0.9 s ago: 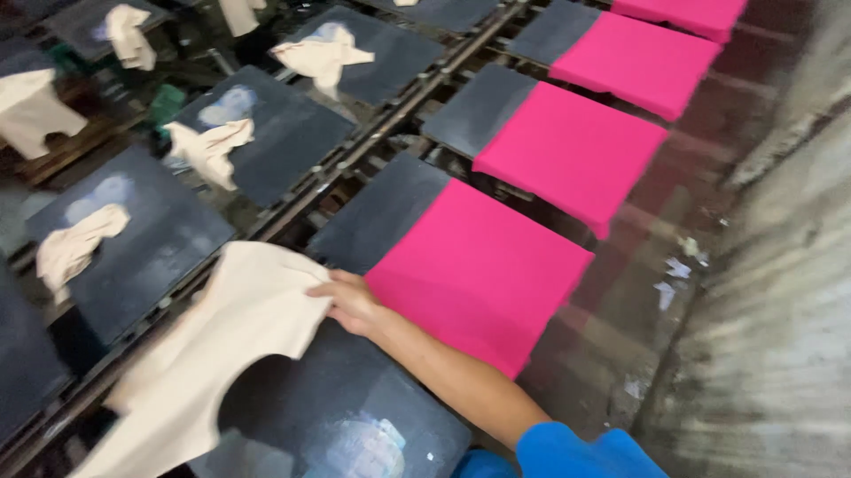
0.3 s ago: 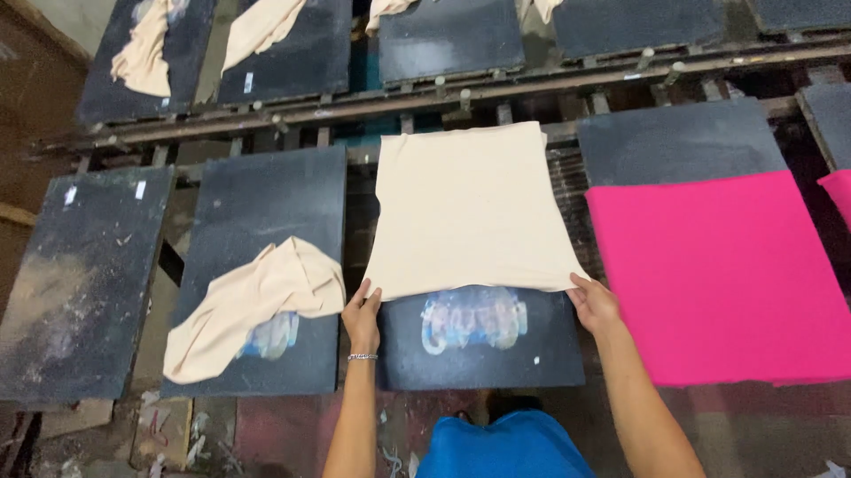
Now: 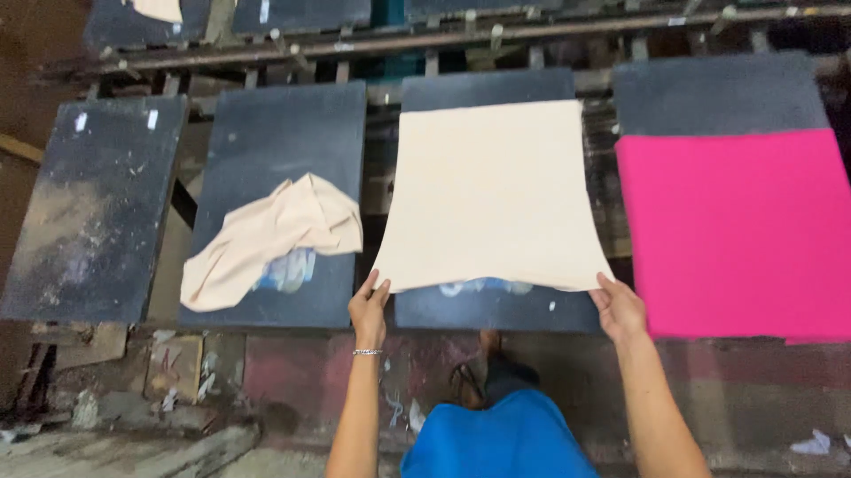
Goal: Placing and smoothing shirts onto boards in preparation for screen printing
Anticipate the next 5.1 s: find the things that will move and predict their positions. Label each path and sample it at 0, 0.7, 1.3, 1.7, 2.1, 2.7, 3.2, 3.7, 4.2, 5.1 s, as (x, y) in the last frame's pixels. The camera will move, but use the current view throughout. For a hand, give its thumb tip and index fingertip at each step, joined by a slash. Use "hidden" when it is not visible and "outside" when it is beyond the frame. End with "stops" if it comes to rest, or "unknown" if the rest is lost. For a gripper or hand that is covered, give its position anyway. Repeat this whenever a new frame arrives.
cream shirt: (491, 199) (497, 243) (493, 243) stops
cream shirt: (273, 236) (273, 236) (273, 236) (273, 236) (273, 236) (273, 236) (273, 236) (273, 236) (274, 239) (254, 259)
left hand: (391, 282)/(376, 269) (398, 340)/(385, 326) (396, 164)/(400, 181) (387, 148)/(387, 148) (390, 149)/(384, 150) (420, 342)/(408, 303) (318, 392)/(313, 370) (236, 267)/(220, 244) (208, 265)/(207, 260) (208, 252)/(233, 253)
right hand: (599, 273)/(603, 274) (617, 333)/(620, 333) (577, 154)/(578, 174) (601, 145)/(601, 148) (586, 139)/(593, 139) (468, 248)/(494, 215) (478, 259)/(521, 240) (501, 270)/(542, 267) (290, 300)/(301, 303) (213, 326)/(225, 331)

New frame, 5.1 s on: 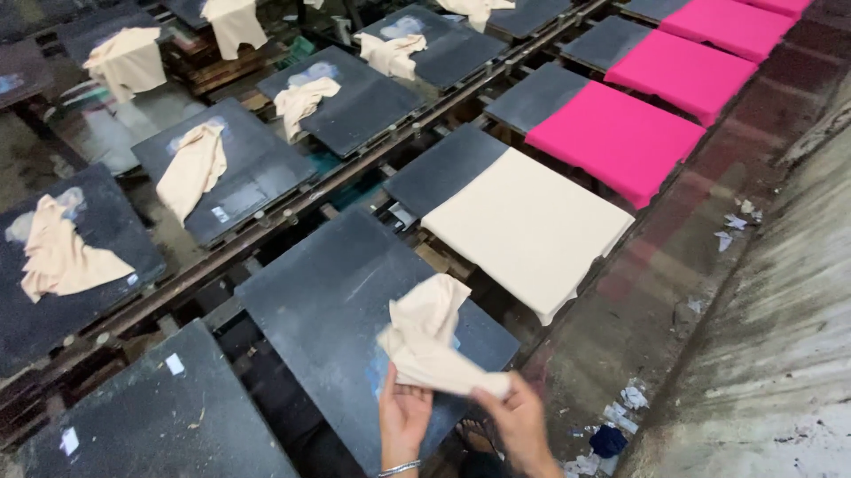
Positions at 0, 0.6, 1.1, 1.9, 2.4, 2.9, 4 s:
cream shirt: (432, 339) (395, 298) (310, 230) (387, 330) (407, 350) stops
left hand: (391, 367)/(403, 359) (247, 294)/(256, 286) (236, 286)/(220, 294) (358, 471)/(337, 471) outside (325, 436)/(321, 437) (260, 349)/(243, 356)
right hand: (476, 392)/(487, 387) (431, 176)/(433, 171) (404, 184)/(408, 180) (504, 312)/(511, 305) (529, 340)/(541, 335) (469, 291)/(476, 296) (368, 291)/(371, 261)

